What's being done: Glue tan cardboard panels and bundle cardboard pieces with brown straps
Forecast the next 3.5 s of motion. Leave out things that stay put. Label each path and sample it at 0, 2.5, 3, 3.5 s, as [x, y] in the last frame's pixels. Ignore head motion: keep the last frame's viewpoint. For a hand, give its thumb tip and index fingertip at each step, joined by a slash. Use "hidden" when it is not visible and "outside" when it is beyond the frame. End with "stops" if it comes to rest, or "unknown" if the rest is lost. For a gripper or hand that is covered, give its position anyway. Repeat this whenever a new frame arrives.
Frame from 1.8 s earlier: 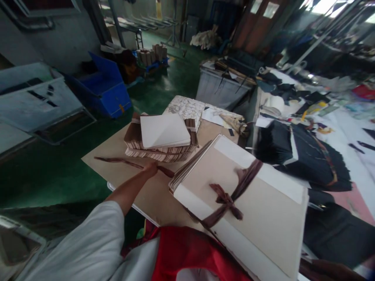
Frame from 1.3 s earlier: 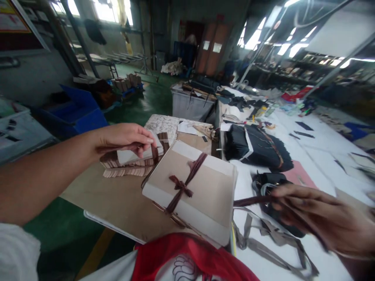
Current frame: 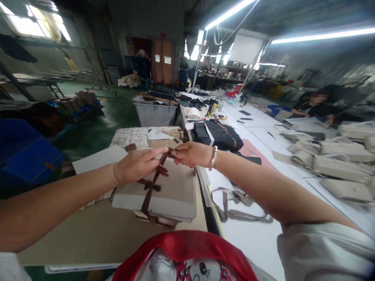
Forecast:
long brown fabric strap: [168, 155] hidden hidden [183, 177]

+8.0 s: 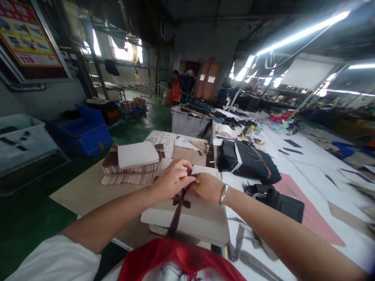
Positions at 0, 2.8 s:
left hand: [193, 176]/[183, 185] [189, 176]/[190, 179]

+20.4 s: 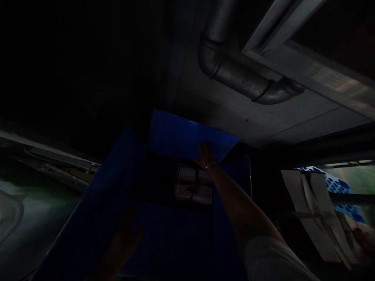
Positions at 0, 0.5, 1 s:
right hand: [193, 158]/[200, 144] [186, 158]/[187, 153] [186, 160]/[188, 148]

